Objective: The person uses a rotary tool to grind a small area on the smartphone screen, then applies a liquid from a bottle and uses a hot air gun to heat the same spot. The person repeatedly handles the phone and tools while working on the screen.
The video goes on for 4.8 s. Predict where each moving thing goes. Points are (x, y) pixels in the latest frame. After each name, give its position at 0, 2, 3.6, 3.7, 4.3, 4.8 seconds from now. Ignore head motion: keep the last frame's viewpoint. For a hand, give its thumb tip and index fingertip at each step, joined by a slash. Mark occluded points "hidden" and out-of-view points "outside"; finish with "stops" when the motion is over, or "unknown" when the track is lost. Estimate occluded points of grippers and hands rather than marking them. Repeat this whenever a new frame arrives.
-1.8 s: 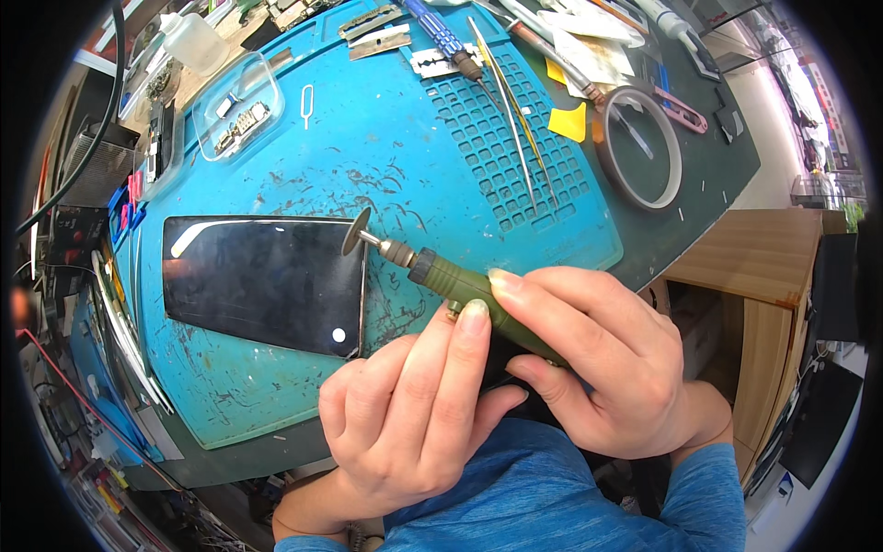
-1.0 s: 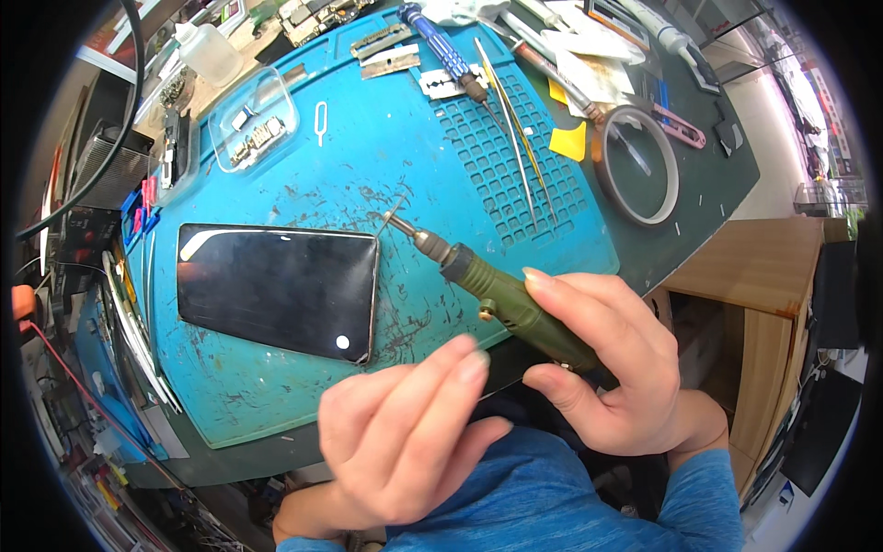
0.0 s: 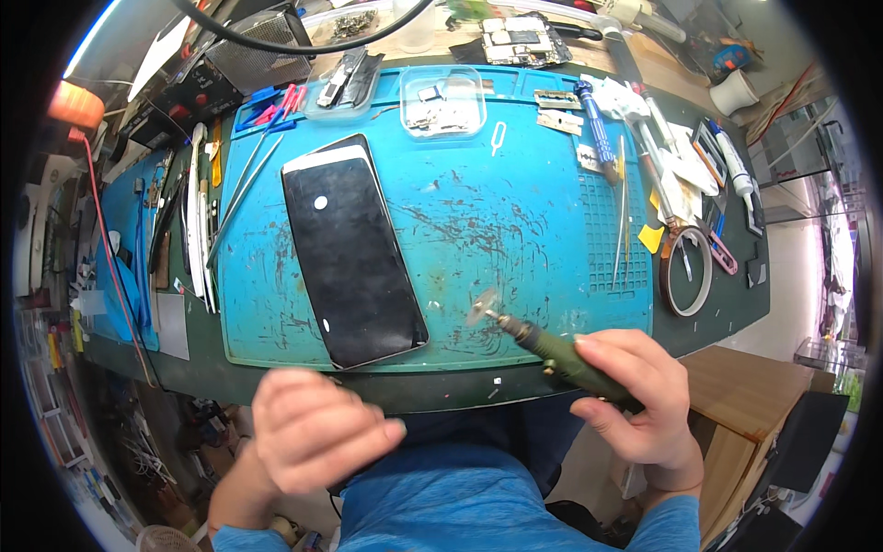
green rotary tool: (563, 355) (505, 372) (501, 365) stops
left hand: (387, 435)/(398, 429) (496, 407)/(516, 382) (491, 407)/(503, 380) stops
right hand: (570, 406)/(576, 343) (541, 416)/(524, 366) (532, 420)/(526, 361) (532, 420)/(526, 361) unknown

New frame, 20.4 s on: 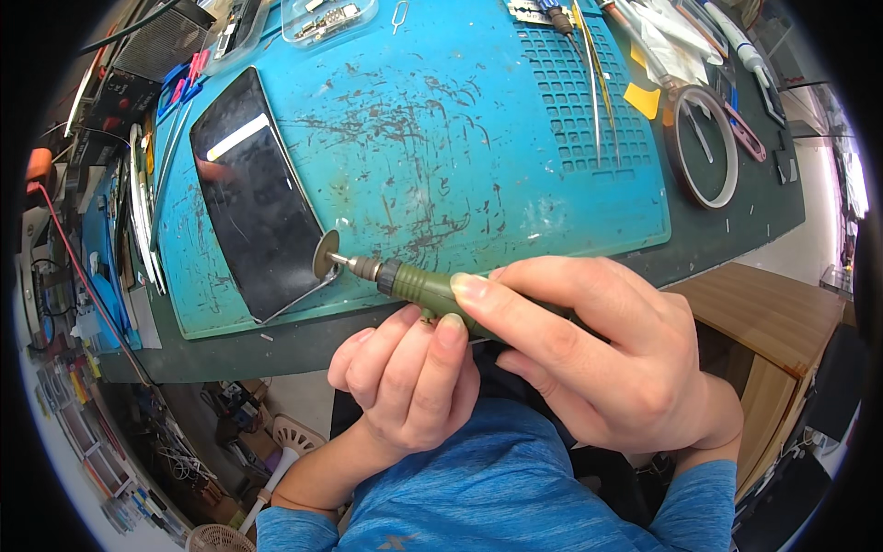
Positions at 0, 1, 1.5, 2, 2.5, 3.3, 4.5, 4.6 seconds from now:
green rotary tool: (440, 294) (283, 414) (90, 350) hidden hidden hidden hidden hidden
left hand: (454, 338)/(458, 312) (300, 441)/(294, 386) (98, 354)/(85, 353) (92, 320)/(86, 314) outside/(578, 534) (570, 517)/(561, 493) (217, 384)/(218, 385) (217, 381)/(220, 377)
right hand: (515, 359)/(477, 292) (362, 457)/(321, 410) (445, 376)/(442, 330) (431, 372)/(430, 338) (307, 386)/(309, 379) (330, 415)/(332, 405) (721, 163)/(711, 128) (722, 140)/(718, 110)

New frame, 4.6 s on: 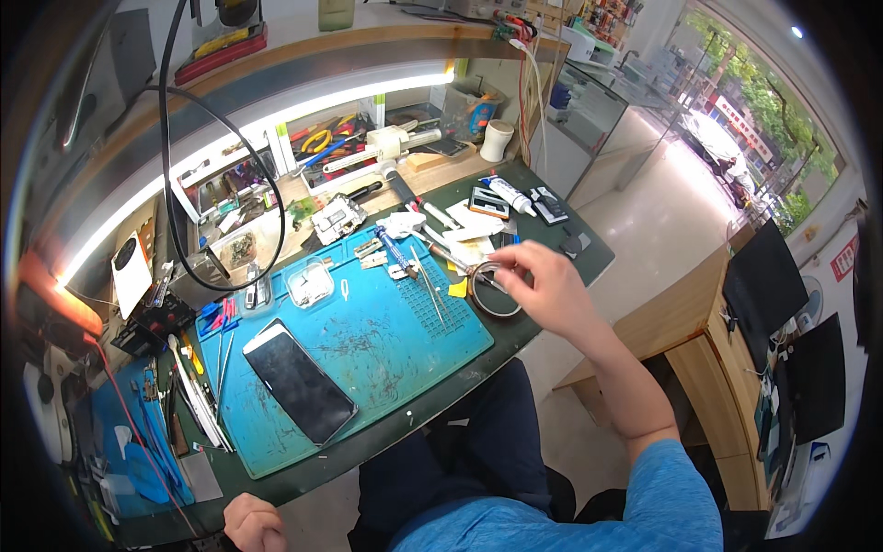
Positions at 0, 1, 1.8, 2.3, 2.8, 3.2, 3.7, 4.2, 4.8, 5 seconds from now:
black smartphone: (299, 384) (299, 384) (299, 384) (299, 384) (299, 384) (299, 384) (290, 386) (307, 375) (332, 380) (332, 380)
blue toothbrush: (156, 426) (148, 416) (246, 477) (419, 444) (385, 419) (423, 459) (452, 378) (477, 366) (525, 350) (525, 349)
left hand: (273, 510)/(273, 510) (159, 434)/(151, 426) (231, 467)/(239, 461) (222, 482)/(217, 466) (235, 469)/(220, 448) (240, 469)/(220, 447) (298, 430)/(325, 395) (309, 398)/(352, 353) (282, 326)/(275, 333) (243, 394)/(246, 373)
right hand: (498, 279)/(494, 263) (484, 310)/(466, 283) (393, 491)/(355, 446) (459, 441)/(413, 428) (434, 447)/(386, 430) (465, 452)/(426, 433) (486, 403)/(464, 372) (504, 396)/(488, 368) (524, 381)/(520, 351) (526, 377)/(524, 347)

